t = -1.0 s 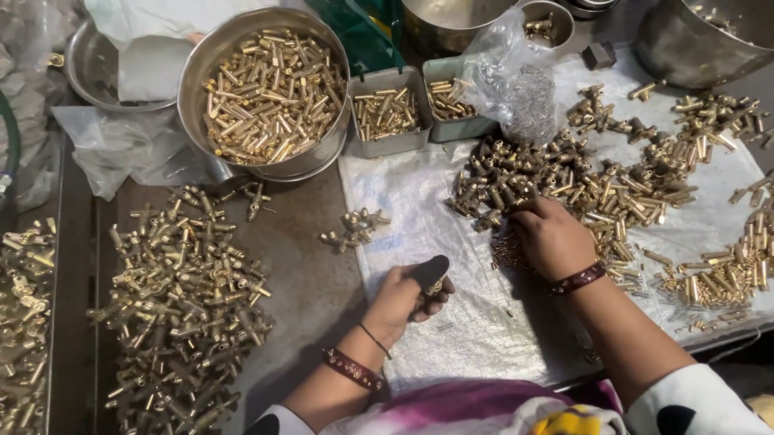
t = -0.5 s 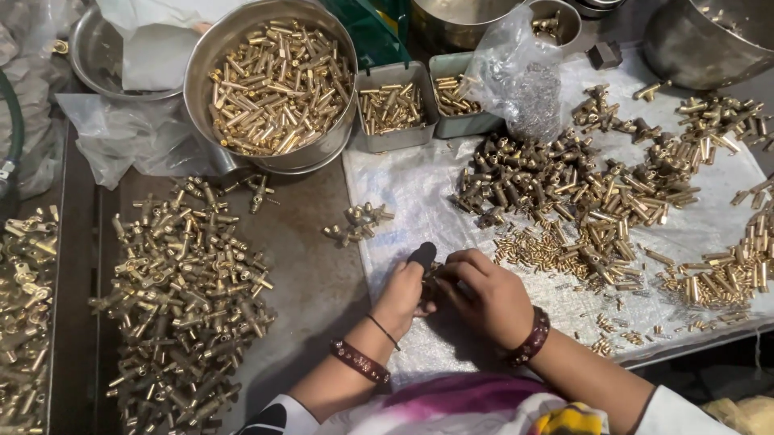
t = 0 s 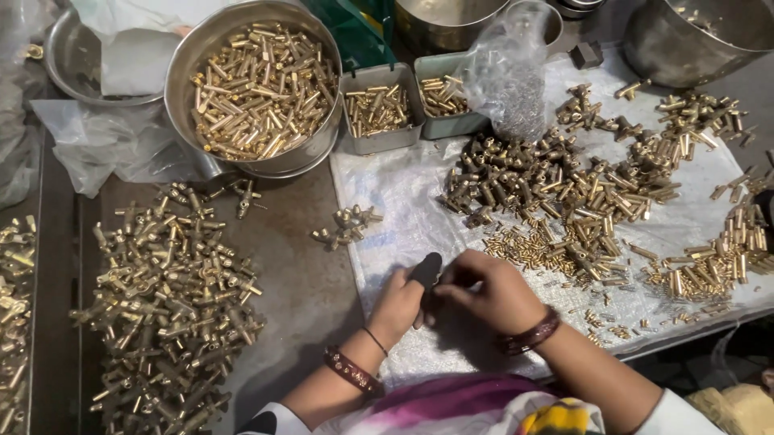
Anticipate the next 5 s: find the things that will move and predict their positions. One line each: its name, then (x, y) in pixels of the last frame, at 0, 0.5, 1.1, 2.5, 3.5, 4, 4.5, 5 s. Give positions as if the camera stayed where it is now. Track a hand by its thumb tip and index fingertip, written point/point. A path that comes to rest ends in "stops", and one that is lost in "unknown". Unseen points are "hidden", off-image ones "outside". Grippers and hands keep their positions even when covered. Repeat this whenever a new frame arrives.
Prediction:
brass valve body: hidden hidden (468, 290) (324, 242) stops
left hand: (430, 269)/(439, 290) (442, 290)/(453, 296) (450, 306)/(463, 278) (469, 318)/(487, 292) (457, 318)/(471, 279) (461, 303)/(472, 283) (457, 311)/(473, 298) (456, 311)/(466, 301)
right hand: (449, 287)/(455, 272) (568, 256)/(575, 245) (475, 283)/(465, 280) (529, 267)/(522, 250) (477, 288)/(473, 275) (533, 251)/(535, 238) (516, 237)/(520, 224) (471, 285)/(470, 275)

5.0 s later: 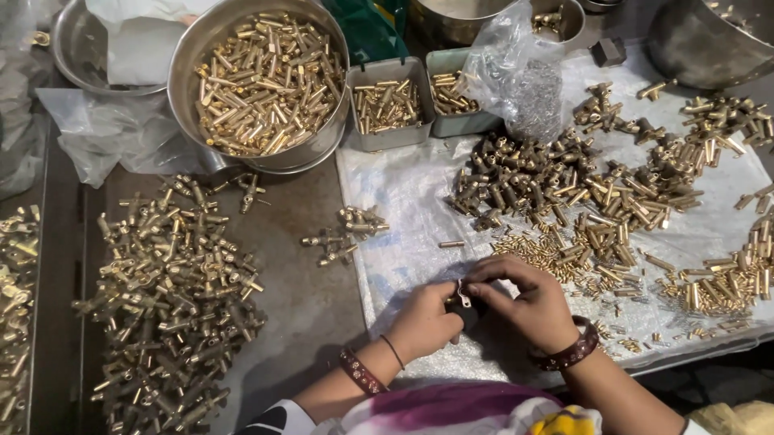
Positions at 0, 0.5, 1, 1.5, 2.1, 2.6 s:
small brass pin: (451, 244) (451, 244) (443, 247) (489, 241) hidden hidden
left hand: (458, 316)/(469, 306) (457, 317)/(467, 305) (454, 310)/(463, 283) (453, 323)/(481, 301) (451, 320)/(471, 289) (454, 317)/(472, 293)
right hand: (475, 291)/(474, 281) (466, 297)/(470, 285) (452, 269)/(450, 249) (500, 260)/(494, 237) (493, 289)/(485, 272) (481, 292)/(472, 277)

